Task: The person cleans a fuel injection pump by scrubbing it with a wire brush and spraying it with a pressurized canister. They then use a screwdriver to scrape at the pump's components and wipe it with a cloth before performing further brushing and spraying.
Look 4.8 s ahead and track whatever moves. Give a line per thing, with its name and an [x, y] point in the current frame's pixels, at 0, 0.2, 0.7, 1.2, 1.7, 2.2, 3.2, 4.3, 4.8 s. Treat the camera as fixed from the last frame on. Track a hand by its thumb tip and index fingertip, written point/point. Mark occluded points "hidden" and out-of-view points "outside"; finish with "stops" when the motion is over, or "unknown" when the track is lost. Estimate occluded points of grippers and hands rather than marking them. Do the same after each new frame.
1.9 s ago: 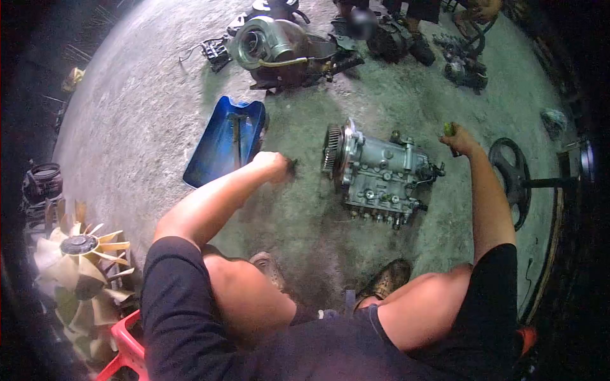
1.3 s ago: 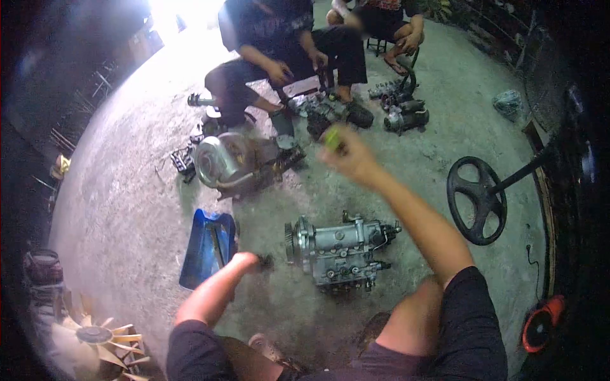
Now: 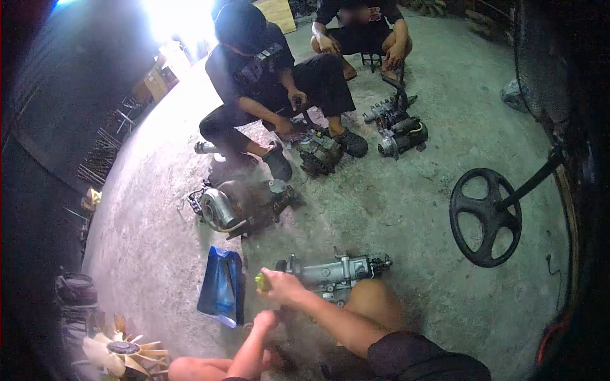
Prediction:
small spray canister with green cap: [262, 282] [269, 278] [265, 290] [238, 317] [239, 336] outside outside outside outside
left hand: [281, 317]/[275, 315] [283, 320]/[281, 317] [287, 322]/[284, 323] [286, 324]/[282, 317] [281, 324]/[281, 319] [269, 301]/[271, 297] [264, 299]/[261, 292] [268, 298]/[265, 294] [270, 295]/[267, 292]
right hand: [259, 291]/[263, 272] [266, 287]/[271, 270] [263, 300]/[267, 282] [242, 325]/[242, 312] [240, 343]/[236, 326] outside outside/[252, 377] outside outside

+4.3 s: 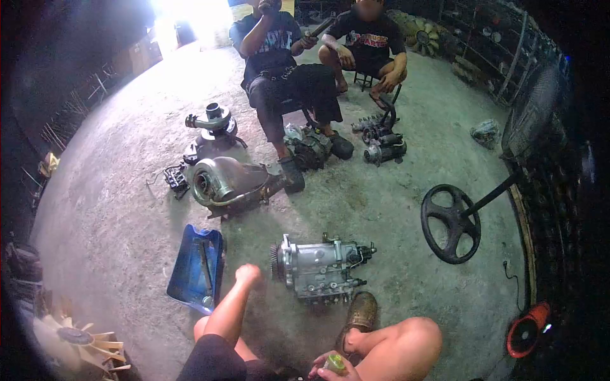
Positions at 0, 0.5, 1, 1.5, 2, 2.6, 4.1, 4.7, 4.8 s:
small spray canister with green cap: [335, 363] [320, 366] [315, 367] [296, 372] [307, 376] [328, 372] [316, 378] stops
wire brush with red handle: hidden hidden hidden hidden [254, 294] hidden [240, 299] [250, 299] [264, 295]
left hand: [258, 279]/[253, 276] [261, 276]/[256, 274] [256, 280]/[251, 278] [250, 285]/[249, 286] [250, 306]/[244, 302] [255, 307]/[252, 307] [250, 316]/[252, 317] [263, 311]/[270, 314] [266, 309]/[272, 312]
right hand: [313, 370]/[315, 360] [301, 373]/[303, 365] [295, 376]/[299, 365] [281, 376]/[285, 365] outside/[293, 373] [313, 378]/[310, 372] outside/[297, 379] stops

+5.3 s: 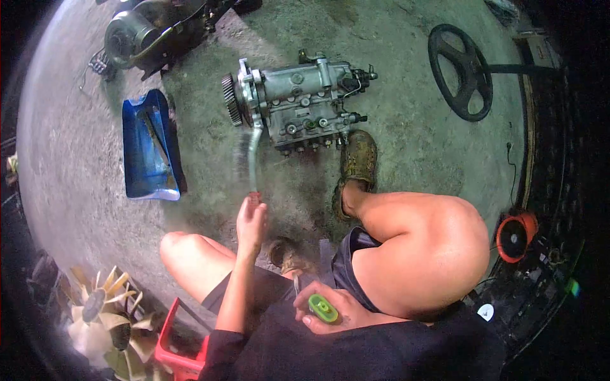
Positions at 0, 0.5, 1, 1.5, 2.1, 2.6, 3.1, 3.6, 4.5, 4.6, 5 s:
small spray canister with green cap: [322, 309] [329, 301] [324, 296] [325, 296] [328, 299] [334, 296] [331, 297] [329, 290] [347, 272] [361, 262] [374, 261]
wire brush with red handle: [253, 168] [275, 133] [274, 118] [278, 136] [271, 125] [271, 125] [273, 130] [272, 154] [214, 175] [216, 169] [214, 163]
left hand: [263, 202]/[262, 198] [275, 155]/[275, 163] [279, 144]/[279, 155] [282, 158]/[284, 164] [273, 149]/[279, 161] [278, 150]/[283, 159] [280, 156]/[280, 158] [280, 181]/[282, 187] [207, 179]/[197, 186] [210, 173]/[200, 178] [207, 172]/[200, 175]
right hand: [305, 321]/[298, 304] [311, 312]/[304, 295] [304, 308]/[300, 289] [306, 304]/[301, 286] [314, 310]/[307, 293] [313, 308]/[309, 290] [312, 309]/[307, 294] [307, 303]/[308, 287] [326, 278]/[328, 263] [342, 267]/[345, 256] [349, 264]/[353, 256]

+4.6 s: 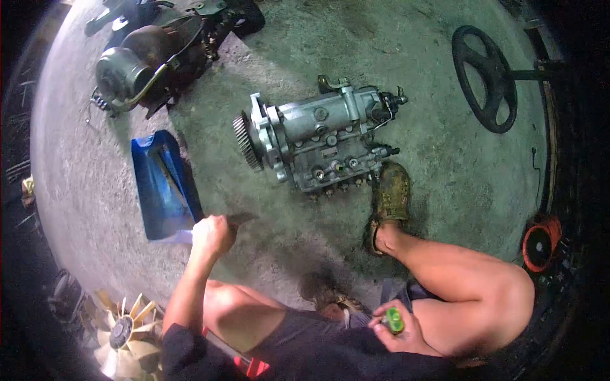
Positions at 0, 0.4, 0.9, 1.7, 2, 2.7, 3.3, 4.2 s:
small spray canister with green cap: [394, 320] [406, 313] [382, 327] [382, 376] outside [250, 296] [283, 211] [270, 293]
left hand: [233, 225]/[222, 230] [229, 225]/[223, 227] [226, 229]/[222, 230] [214, 199]/[208, 191] [204, 213]/[198, 213] [245, 234]/[237, 236] [247, 218]/[241, 221] [241, 240]/[239, 238]
right hand: [375, 326]/[379, 315] [382, 316]/[385, 307] [366, 336]/[370, 322] [352, 380]/[358, 367] outside/[252, 380] [249, 315]/[237, 277] [277, 238]/[276, 183] [288, 298]/[272, 279]

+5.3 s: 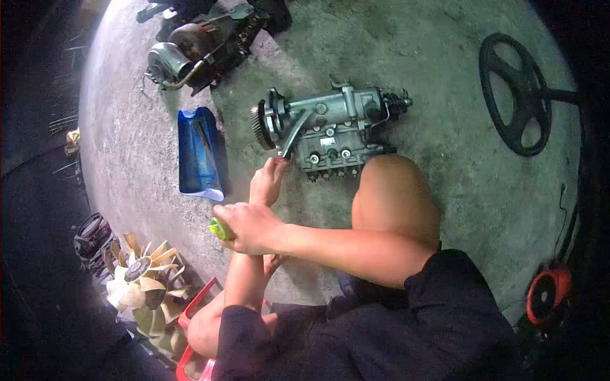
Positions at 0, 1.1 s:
small spray canister with green cap: [220, 229] [220, 209]
right hand: [224, 239]/[222, 216] [221, 221]/[226, 200]

